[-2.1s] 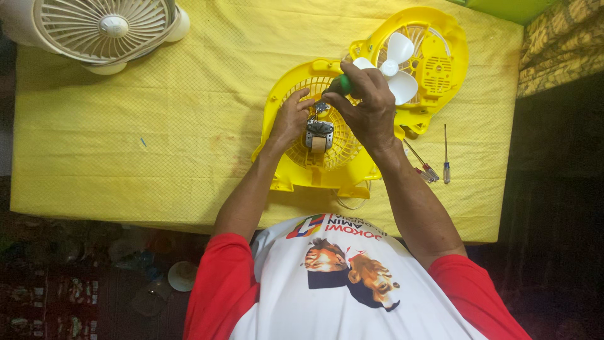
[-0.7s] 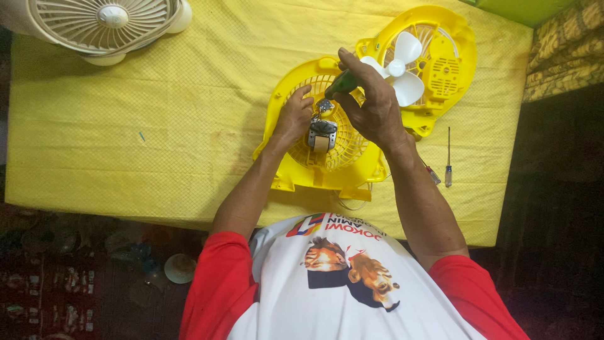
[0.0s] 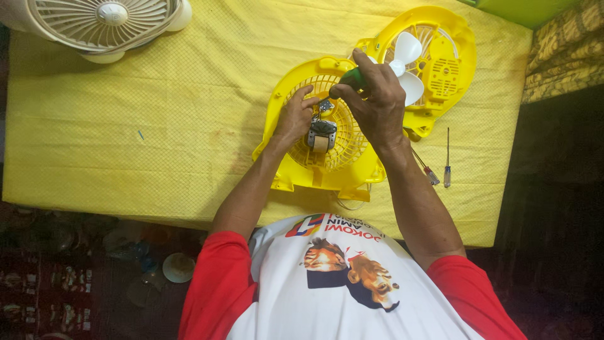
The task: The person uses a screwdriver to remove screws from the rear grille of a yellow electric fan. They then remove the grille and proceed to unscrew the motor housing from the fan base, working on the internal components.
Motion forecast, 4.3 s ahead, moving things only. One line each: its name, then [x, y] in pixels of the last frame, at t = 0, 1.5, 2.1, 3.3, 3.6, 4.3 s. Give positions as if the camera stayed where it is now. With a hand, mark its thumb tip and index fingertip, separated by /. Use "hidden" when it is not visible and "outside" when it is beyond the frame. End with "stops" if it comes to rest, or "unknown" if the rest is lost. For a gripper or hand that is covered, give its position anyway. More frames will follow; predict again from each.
large green-handled screwdriver: [343, 85] [351, 85] [399, 99] [460, 169] [468, 165] [474, 169]
small screwdriver with red and clear handle: [424, 165] [424, 165] [424, 165] [424, 165] [424, 165] [435, 160]
left hand: [308, 110]/[311, 87] [311, 111]/[313, 86] [343, 112]/[348, 97] [415, 194]/[415, 186] [418, 182]/[418, 162] [433, 168]/[442, 163]
right hand: [335, 87]/[355, 53] [354, 88]/[370, 54] [416, 94]/[445, 69] [490, 156]/[503, 146] [511, 164]/[516, 157] [500, 184]/[504, 185]

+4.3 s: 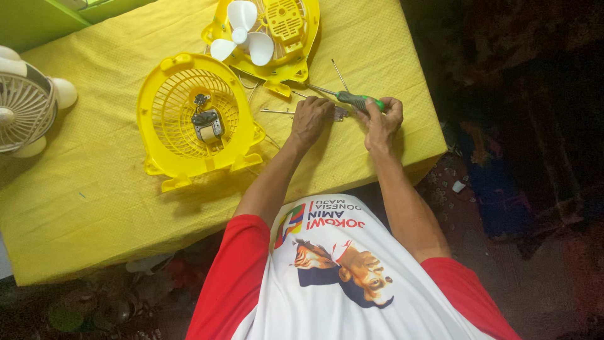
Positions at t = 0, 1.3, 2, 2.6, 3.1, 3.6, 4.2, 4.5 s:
large green-handled screwdriver: [345, 97] [325, 115] stops
small screwdriver with red and clear handle: [327, 107] [294, 102] [174, 85] [170, 90] [173, 91] stops
left hand: [326, 114]/[332, 106] [291, 110]/[291, 100] [178, 92]/[179, 82] [179, 93]/[179, 84] stops
right hand: [370, 99]/[381, 98] [303, 92]/[306, 85] [167, 86]/[168, 76] [163, 85]/[162, 78] [166, 86]/[165, 80] stops

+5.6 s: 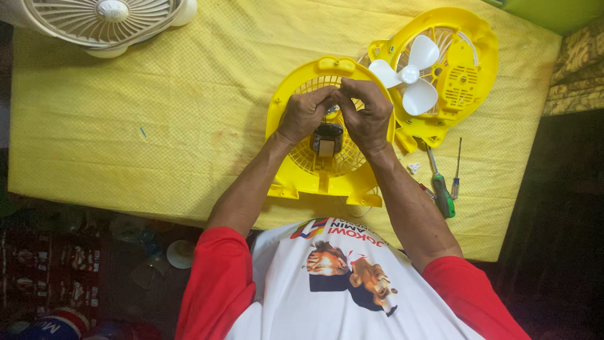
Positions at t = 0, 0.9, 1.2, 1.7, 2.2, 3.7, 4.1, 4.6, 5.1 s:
right hand: [336, 94]/[345, 82] [342, 96]/[342, 79] [341, 96]/[341, 74] [343, 98]/[339, 76] [339, 96]/[340, 73] [340, 100]/[340, 76] [336, 102]/[341, 73] [338, 98]/[344, 70] [340, 100]/[338, 76]

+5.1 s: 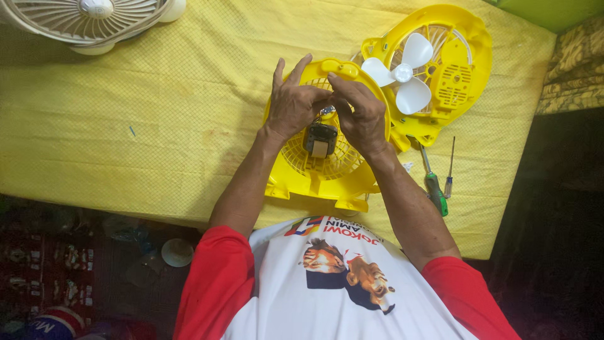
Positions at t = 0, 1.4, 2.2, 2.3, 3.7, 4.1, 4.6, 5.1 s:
left hand: [335, 106]/[332, 95] [335, 106]/[325, 101] [317, 97]/[324, 95] [317, 96]/[322, 95] [314, 104]/[324, 80] [315, 101]/[325, 81] stops
right hand: [335, 99]/[332, 76] [327, 106]/[328, 85] [332, 103]/[332, 84] [330, 105]/[329, 84] [332, 103]/[332, 85] [330, 105]/[329, 88] [332, 104]/[332, 86] [334, 104]/[334, 85]

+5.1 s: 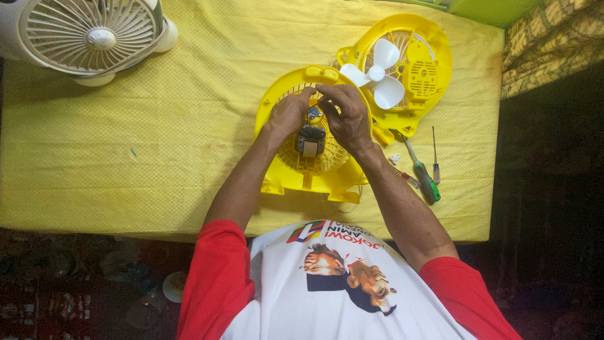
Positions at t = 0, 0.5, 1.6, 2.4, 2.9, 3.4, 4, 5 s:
small screwdriver with red and clear handle: [321, 100] [321, 100] [333, 98] [324, 99] [323, 100] [321, 100] [319, 101] [329, 98]
right hand: [322, 104]/[319, 85] [321, 104]/[317, 85] [339, 100]/[339, 84] [326, 102]/[329, 83] [325, 102]/[327, 83] [322, 102]/[324, 83] [319, 104]/[324, 81] [332, 98]/[337, 80]

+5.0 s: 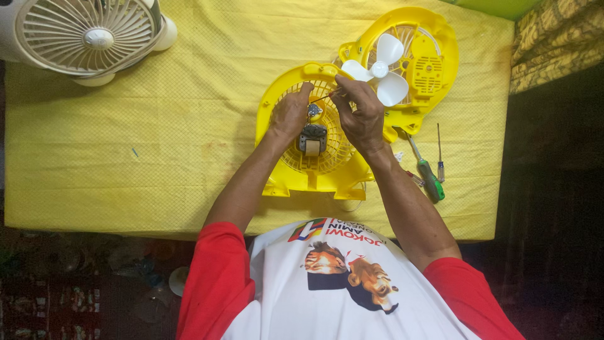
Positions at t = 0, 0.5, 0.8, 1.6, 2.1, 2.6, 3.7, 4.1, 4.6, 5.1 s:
small screwdriver with red and clear handle: [329, 95] [338, 97] [342, 96] [339, 97] [327, 98] [326, 99] stops
left hand: [302, 102]/[309, 88] [302, 103]/[307, 89] [303, 106]/[309, 93] [298, 106]/[308, 88] [294, 106]/[303, 89] [295, 110]/[303, 89] [297, 115]/[299, 102] [297, 115]/[303, 105] stops
right hand: [333, 96]/[337, 77] [342, 99]/[349, 82] [344, 99]/[352, 81] [341, 101]/[347, 84] [329, 102]/[332, 83] stops

